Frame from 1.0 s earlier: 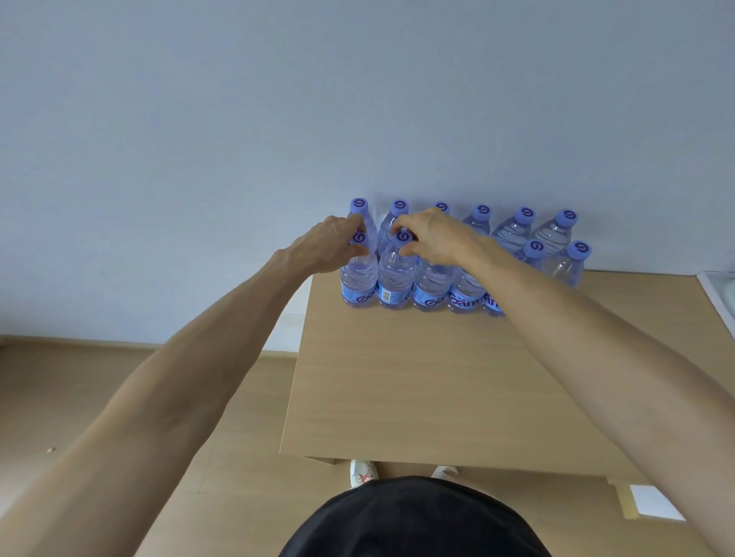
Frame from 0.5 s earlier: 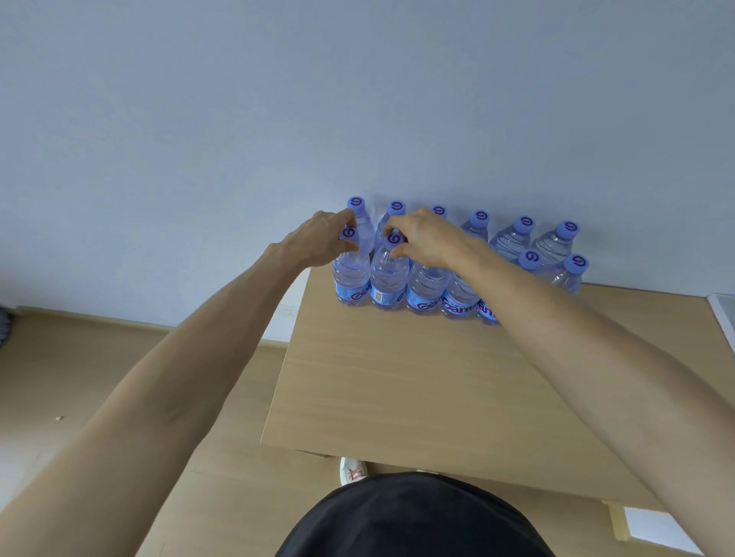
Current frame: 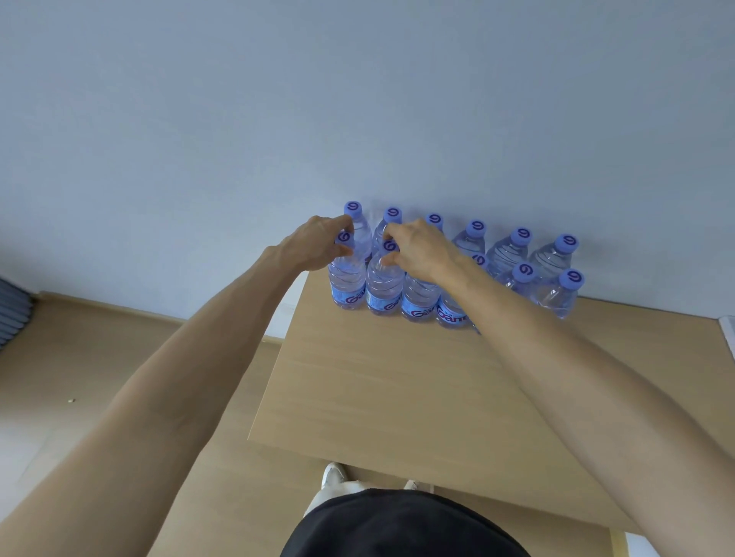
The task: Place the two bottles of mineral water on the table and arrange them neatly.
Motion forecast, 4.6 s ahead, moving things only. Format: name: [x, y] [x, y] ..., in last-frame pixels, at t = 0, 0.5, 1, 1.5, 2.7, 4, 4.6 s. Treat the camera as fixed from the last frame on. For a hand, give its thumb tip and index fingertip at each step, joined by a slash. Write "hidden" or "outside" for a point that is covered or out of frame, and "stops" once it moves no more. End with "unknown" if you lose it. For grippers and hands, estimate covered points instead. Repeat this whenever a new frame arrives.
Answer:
water bottle with blue label: [421, 293] [421, 293] [421, 293] [423, 287] [425, 289] [437, 288] [437, 288]
water bottle with blue label: [458, 302] [458, 302] [458, 302] [463, 293] [464, 295] [476, 306] [476, 306]
water bottle with blue label: [508, 294] [508, 294] [508, 294] [508, 294] [508, 294] [519, 306] [518, 307]
water bottle with blue label: [555, 300] [555, 300] [555, 300] [555, 300] [555, 300] [580, 315] [580, 317]
left hand: [348, 246]/[347, 233] [347, 246]/[347, 236] [378, 240]/[374, 216] [434, 259]/[436, 252] [436, 263]/[436, 249] [529, 275]/[523, 261] [530, 279]/[518, 263]
right hand: [384, 257]/[391, 239] [380, 258]/[387, 238] [420, 242]/[429, 231] [478, 272]/[475, 252] [475, 273]/[475, 253] [567, 285]/[574, 280] [565, 292]/[585, 288]

